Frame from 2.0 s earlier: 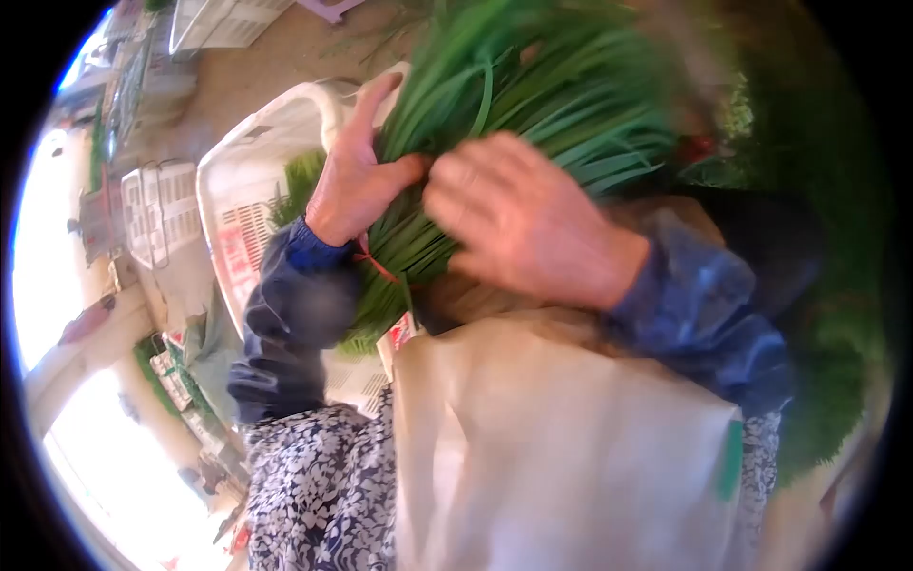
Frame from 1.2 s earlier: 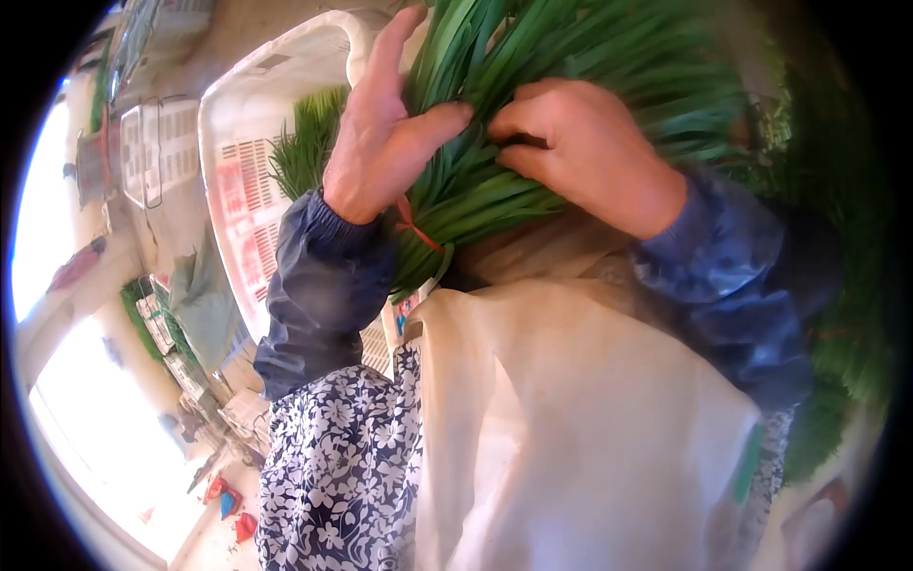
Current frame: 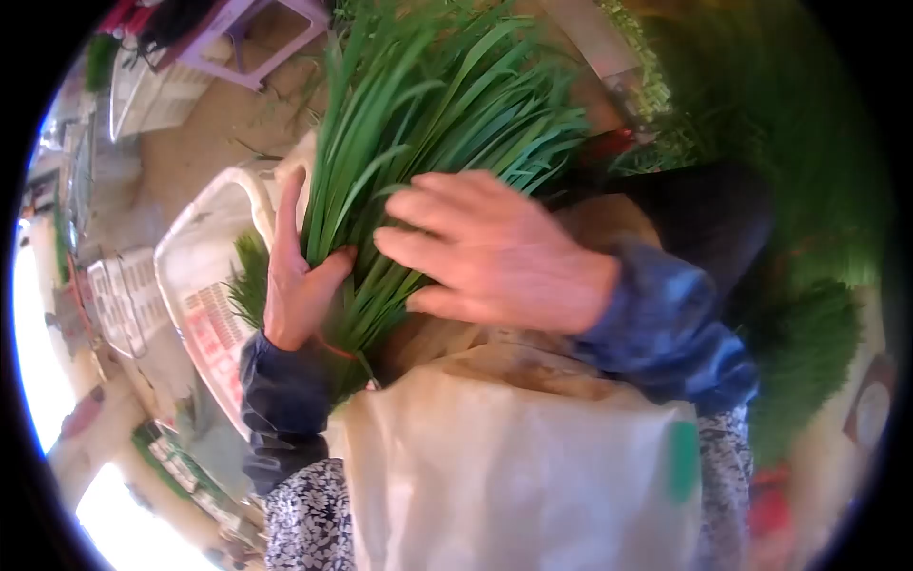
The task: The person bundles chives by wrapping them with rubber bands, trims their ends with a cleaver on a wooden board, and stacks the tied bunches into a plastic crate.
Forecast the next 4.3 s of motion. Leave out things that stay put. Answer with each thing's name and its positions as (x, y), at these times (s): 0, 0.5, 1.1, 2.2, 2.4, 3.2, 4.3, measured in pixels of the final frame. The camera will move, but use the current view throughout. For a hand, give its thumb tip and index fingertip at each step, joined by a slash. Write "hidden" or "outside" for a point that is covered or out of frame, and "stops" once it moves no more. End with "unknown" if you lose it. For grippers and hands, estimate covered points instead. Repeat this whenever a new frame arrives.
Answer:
chive bunch tied with red band: (392, 186) (372, 215) (372, 241) (365, 252) (362, 257) (364, 254) (359, 208)
left hand: (342, 249)/(301, 165) (326, 258)/(281, 193) (347, 274)/(296, 196) (352, 275)/(290, 203) (349, 278)/(285, 200) (347, 276)/(277, 205) (312, 270)/(262, 212)
right hand: (431, 298)/(388, 241) (418, 305)/(399, 235) (417, 310)/(402, 257) (408, 240)/(405, 228) (408, 253)/(407, 244) (391, 261)/(391, 253) (424, 309)/(380, 264)

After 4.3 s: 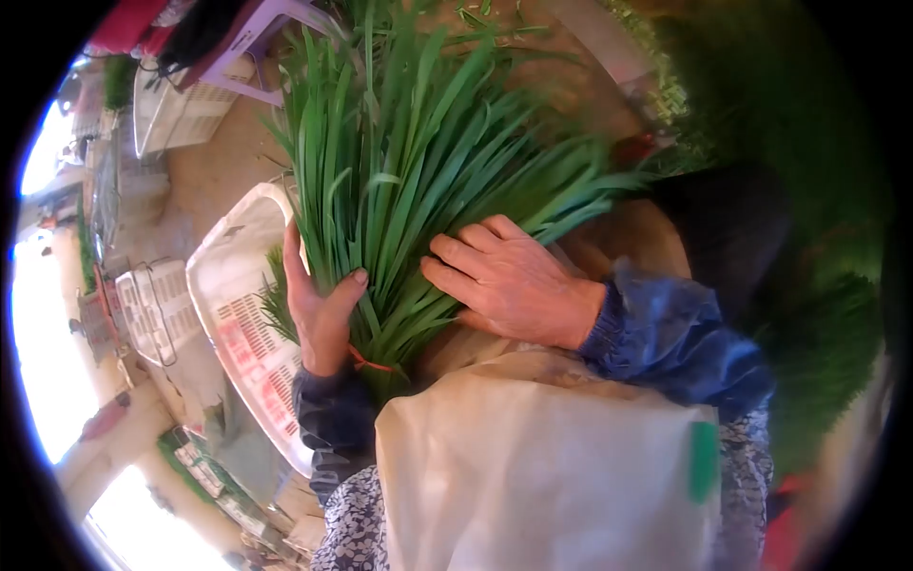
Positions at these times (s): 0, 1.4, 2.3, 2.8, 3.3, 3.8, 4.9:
chive bunch tied with red band: (407, 214) (430, 200) (370, 279) (312, 269) (278, 82) outside (383, 230)
left hand: (357, 278)/(301, 218) (341, 339)/(261, 216) (433, 362)/(432, 341) (367, 329)/(340, 263) (439, 224)/(352, 74) unknown
right hand: (476, 320)/(430, 273) (481, 287)/(444, 266) (302, 273)/(280, 213) (348, 310)/(294, 174) (357, 372)/outside (565, 49)/outside (501, 138)/(501, 134)

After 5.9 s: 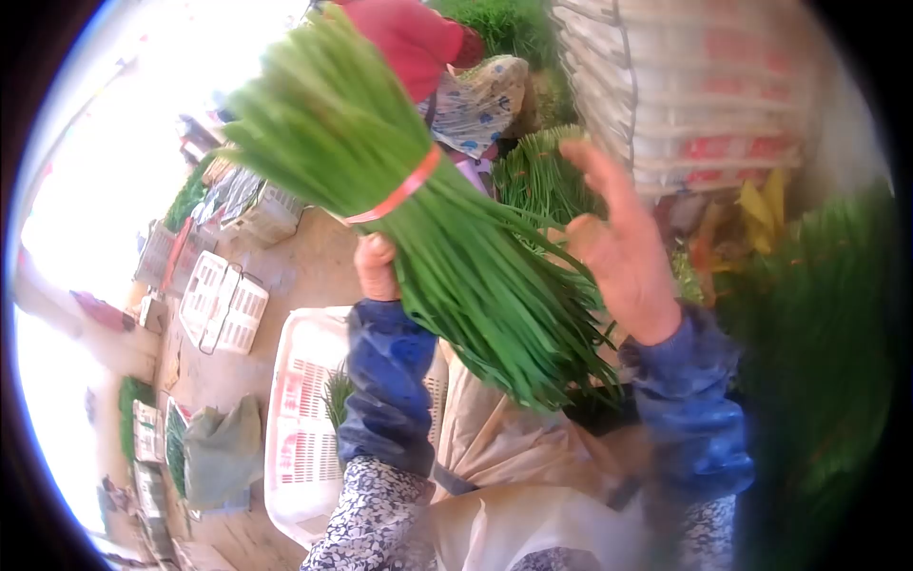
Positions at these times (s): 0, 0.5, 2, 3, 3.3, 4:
chive bunch tied with red band: (421, 221) (501, 298) (507, 327) (509, 326) (514, 334) (525, 341)
left hand: (369, 240)/(411, 189) (462, 315)/(456, 243) (495, 310)/(496, 271) (487, 309)/(489, 275) (480, 318)/(487, 279) (505, 328)/(514, 284)
right hand: (562, 234)/(581, 144) (517, 370)/(541, 287) (508, 272)/(502, 253) (677, 223)/(680, 233) (613, 312)/(612, 300) (591, 326)/(598, 334)

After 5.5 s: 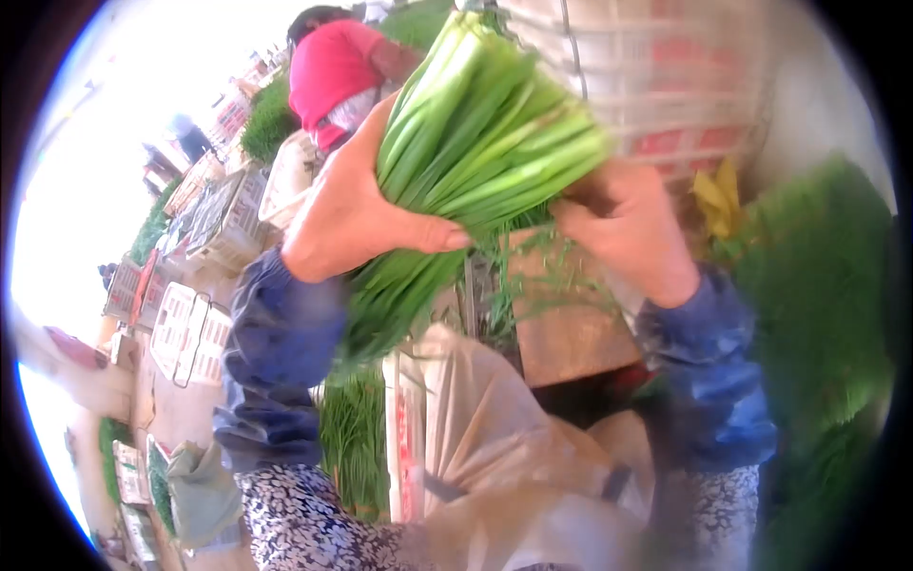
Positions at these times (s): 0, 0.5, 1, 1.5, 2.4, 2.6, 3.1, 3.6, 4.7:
chive bunch tied with red band: (442, 193) (481, 407) (470, 412) (474, 403) (492, 408) (505, 407) (498, 403) (488, 399) (483, 416)
single chive leaf: hidden hidden hidden hidden (557, 404) (603, 399) hidden hidden hidden
left hand: (464, 235)/(435, 93) (484, 428)/(462, 363) (477, 387)/(459, 358) (469, 379)/(457, 367) (488, 391)/(469, 372) (502, 395)/(480, 378) (498, 404)/(475, 370) (490, 406)/(463, 373) (464, 447)/(444, 388)
right hand: (555, 200)/(548, 182) (576, 363)/(568, 336) (524, 376)/(523, 367) (634, 363)/(637, 347) (601, 398)/(601, 398) (664, 382)/(663, 381) (609, 373)/(612, 352) (537, 389)/(545, 376) (553, 387)/(548, 385)

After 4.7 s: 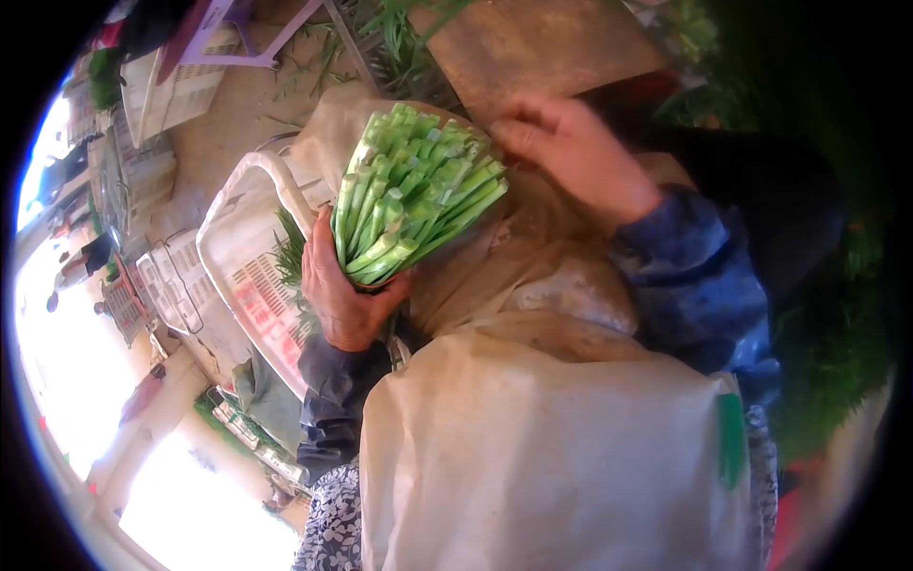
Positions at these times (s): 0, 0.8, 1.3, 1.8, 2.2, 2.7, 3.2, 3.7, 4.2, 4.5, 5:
chive bunch tied with red band: (407, 214) (401, 211) (405, 216) (378, 200) (378, 190) (375, 189) (382, 189) (380, 187) (330, 179) (37, 272) (369, 225)
left hand: (403, 267)/(324, 210) (405, 266)/(325, 209) (401, 273)/(326, 217) (364, 260)/(295, 195) (365, 249)/(309, 181) (370, 247)/(308, 180) (373, 244)/(310, 180) (367, 247)/(307, 180) (338, 231)/(268, 171) unknown
right hand: (498, 134)/(490, 130) (472, 144)/(472, 133) (457, 150)/(446, 140) (547, 84)/(544, 70) (791, 119)/(787, 93) (449, 157)/(435, 139) (777, 62)/(775, 44) (473, 143)/(472, 132) (502, 121)/(523, 112) unknown

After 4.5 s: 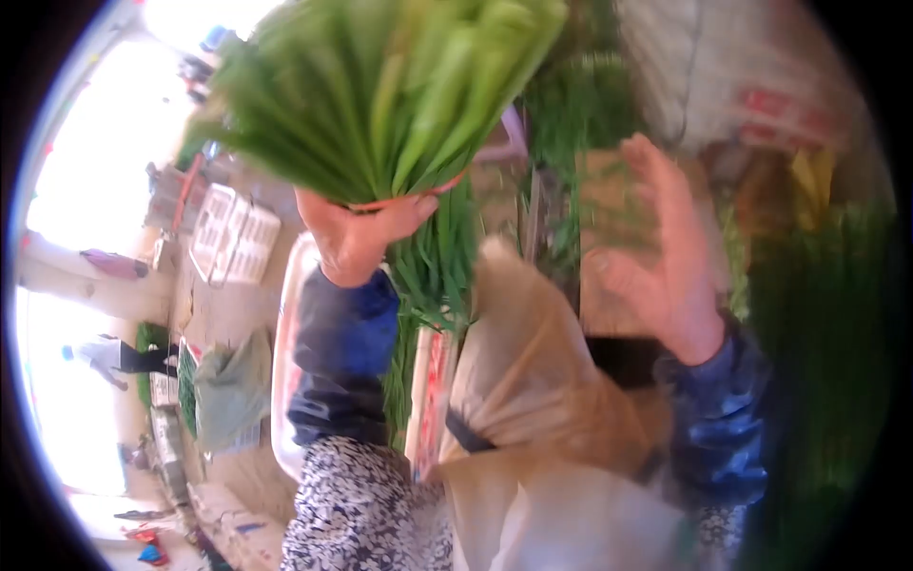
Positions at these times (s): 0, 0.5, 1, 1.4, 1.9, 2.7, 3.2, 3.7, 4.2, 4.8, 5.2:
chive bunch tied with red band: (399, 150) (515, 345) (492, 368) (483, 380) (491, 373) (484, 372) (503, 383) (512, 369) (514, 292) (537, 282) (560, 296)
left hand: (439, 206)/(393, 121) (352, 307)/(338, 277) (456, 421)/(455, 354) (449, 400)/(442, 322) (476, 397)/(476, 335) (483, 392)/(481, 385) (496, 406)/(492, 402) (371, 368)/(364, 345) (394, 345)/(420, 275) (505, 305)/(524, 255) (536, 324)/(558, 270)
right hand: (590, 258)/(641, 141) (513, 376)/(483, 349) (476, 320)/(450, 294) (487, 359)/(475, 338) (504, 363)/(502, 357) (471, 401)/(493, 411) (500, 428)/(514, 435) (531, 402)/(517, 331) (555, 350)/(569, 273) (569, 311)/(576, 304) (595, 310)/(589, 307)

